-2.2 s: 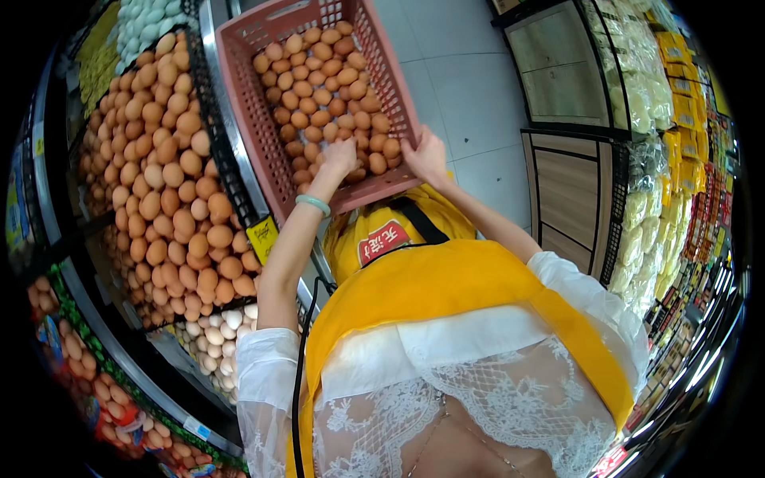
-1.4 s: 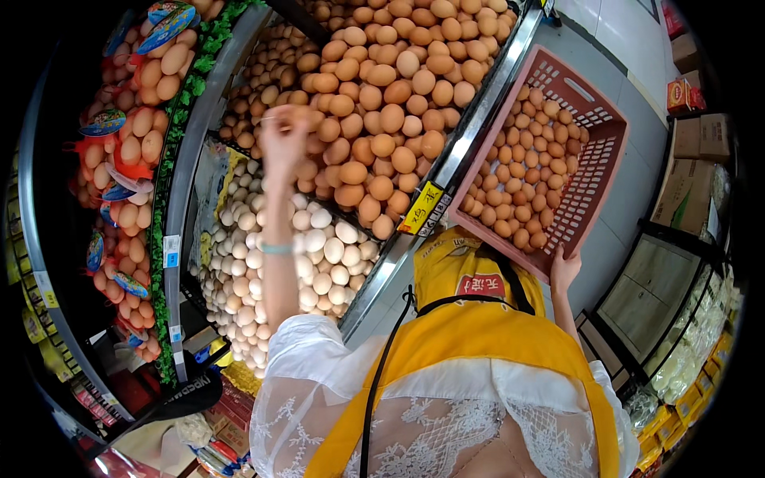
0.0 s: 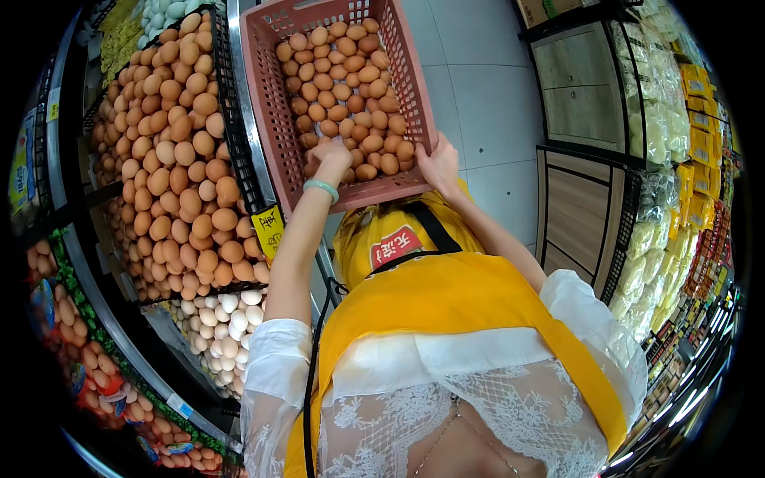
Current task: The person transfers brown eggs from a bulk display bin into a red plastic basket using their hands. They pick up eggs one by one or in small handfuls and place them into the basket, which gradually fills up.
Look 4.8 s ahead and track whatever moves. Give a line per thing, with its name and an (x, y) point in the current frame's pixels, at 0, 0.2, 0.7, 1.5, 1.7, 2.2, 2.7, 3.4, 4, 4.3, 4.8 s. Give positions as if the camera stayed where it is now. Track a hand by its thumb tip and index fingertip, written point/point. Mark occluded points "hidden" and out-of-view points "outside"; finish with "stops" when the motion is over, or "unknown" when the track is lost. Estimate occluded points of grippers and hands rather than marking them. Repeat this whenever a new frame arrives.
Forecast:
red plastic basket: (339, 102) (341, 100) (350, 86) (363, 82) (362, 83) (354, 98) (339, 103) (350, 87) (350, 85) (359, 83) (352, 89)
handful of brown eggs: hidden hidden hidden hidden hidden hidden hidden (319, 166) (120, 254) hidden hidden
left hand: (343, 165)/(331, 152) (328, 168)/(322, 162) (345, 163)/(336, 154) (135, 273)/(138, 275) (140, 268)/(139, 271) (208, 211)/(201, 206) (366, 177)/(363, 159) (321, 177)/(309, 161) (119, 243)/(123, 262) (131, 231)/(130, 243) (106, 321)/(71, 289)
right hand: (420, 141)/(429, 138) (419, 141)/(428, 136) (430, 133)/(435, 127) (443, 130)/(449, 123) (442, 131)/(448, 124) (431, 134)/(437, 127) (420, 140)/(430, 138) (427, 137)/(432, 127) (438, 134)/(444, 127) (442, 135)/(450, 128) (432, 137)/(439, 130)

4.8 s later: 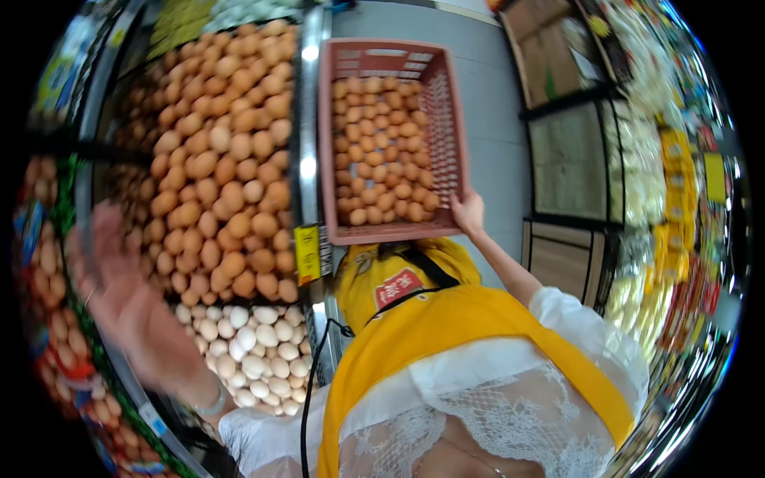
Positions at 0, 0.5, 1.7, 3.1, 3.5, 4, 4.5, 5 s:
handful of brown eggs: hidden hidden hidden (174, 206) (116, 207) hidden hidden hidden
right hand: (456, 194)/(460, 190) (449, 193)/(455, 192) (449, 191)/(454, 190) (451, 177)/(461, 160) outside outside (172, 432)/(144, 421) (474, 188)/(486, 177)

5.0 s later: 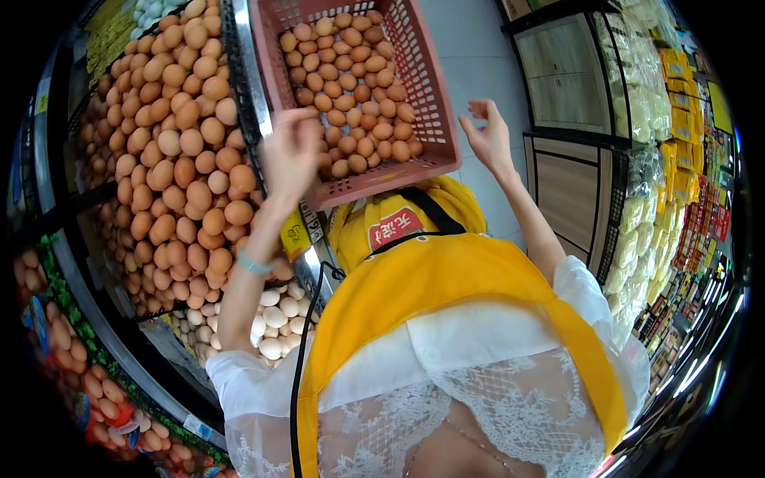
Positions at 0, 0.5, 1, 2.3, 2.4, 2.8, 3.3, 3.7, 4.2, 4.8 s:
red plastic basket: (355, 93) (349, 82) (346, 83) (354, 90) (353, 92) (356, 86) (348, 86) (344, 82) (350, 80) (354, 90)
handful of brown eggs: hidden hidden hidden hidden hidden hidden (297, 159) (116, 250) (118, 218) hidden
left hand: (306, 130)/(303, 117) (410, 148)/(405, 146) (236, 180)/(224, 164) (193, 162)/(187, 154) (301, 127)/(297, 113) (330, 160)/(322, 153) (299, 163)/(298, 148) (114, 246)/(113, 249) (120, 216)/(117, 213) (132, 164)/(126, 158)
right hand: (457, 118)/(470, 103) (425, 105)/(435, 98) (433, 103)/(440, 94) (431, 102)/(439, 97) (430, 102)/(441, 98) (426, 105)/(436, 103) (430, 101)/(438, 93) (435, 99)/(443, 91) (440, 100)/(451, 98) (432, 102)/(441, 97)

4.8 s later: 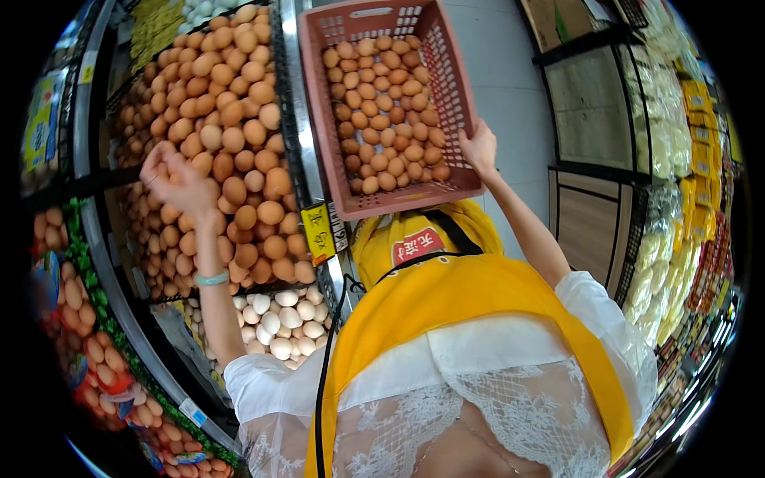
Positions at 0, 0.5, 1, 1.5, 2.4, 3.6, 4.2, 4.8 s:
red plastic basket: (388, 110) (383, 105) (388, 99) (399, 95) (395, 104) (387, 103) (397, 98) (393, 98)
handful of brown eggs: hidden hidden (395, 119) (133, 240) hidden hidden hidden hidden
handful of brown eggs: hidden hidden hidden hidden hidden (311, 163) (138, 240) hidden
left hand: (170, 152)/(164, 146) (437, 150)/(437, 131) (404, 125)/(387, 112) (134, 230)/(124, 238) (135, 201)/(138, 193) (319, 169)/(302, 158) (140, 242)/(141, 248) (139, 244)/(143, 252)

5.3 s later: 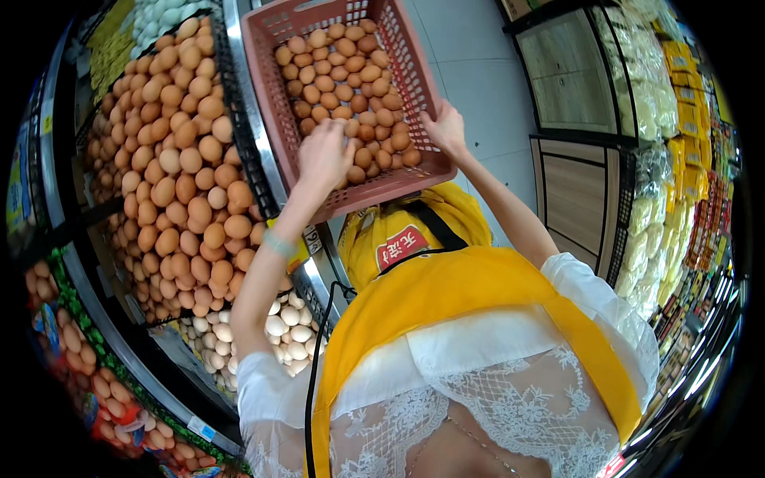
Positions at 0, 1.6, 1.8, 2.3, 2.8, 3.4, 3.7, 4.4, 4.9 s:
red plastic basket: (347, 103) (366, 87) (372, 83) (365, 93) (344, 93) (350, 94) (350, 92) (362, 88) (346, 96)
handful of brown eggs: hidden hidden hidden hidden hidden (346, 127) (167, 269) hidden hidden
left hand: (342, 143)/(336, 131) (133, 271)/(132, 279) (131, 265)/(132, 270) (125, 261)/(122, 256) (389, 128)/(371, 108) (344, 127)/(341, 121) (167, 277)/(169, 274) (145, 299)/(135, 301) (379, 122)/(375, 98)
right hand: (423, 111)/(434, 107) (439, 105)/(444, 96) (444, 109)/(450, 102) (438, 111)/(445, 107) (420, 115)/(431, 113) (426, 115)/(428, 105) (431, 110)/(433, 101) (434, 109)/(438, 99) (421, 113)/(431, 110)

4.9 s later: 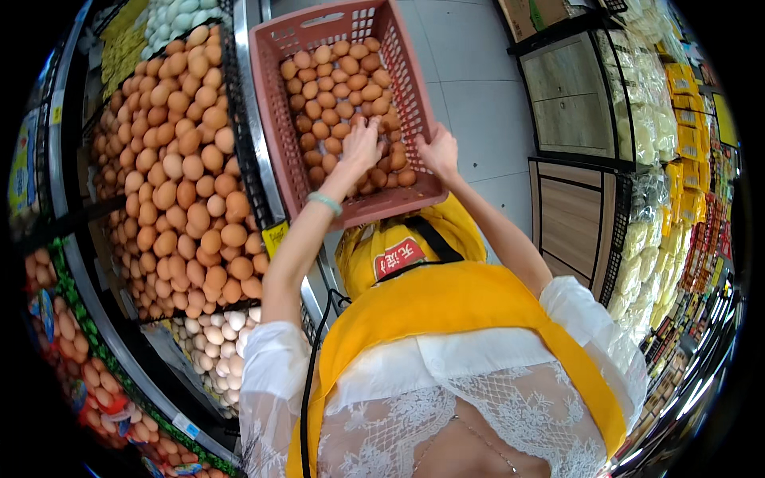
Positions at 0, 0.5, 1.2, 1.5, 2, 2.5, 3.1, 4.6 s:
red plastic basket: (347, 114) (356, 110) (364, 103) (373, 99) (364, 103) (348, 114) (341, 118) (235, 210)
left hand: (377, 142)/(374, 117) (392, 128)/(376, 119) (146, 307)/(149, 310) (153, 302)/(146, 307) (149, 350)/(126, 375) unknown
right hand: (419, 135)/(428, 132) (425, 138)/(429, 127) (432, 129)/(435, 121) (437, 127)/(440, 117) (431, 131)/(437, 122) (418, 134)/(430, 130) (415, 135)/(425, 131) outside/(590, 465)

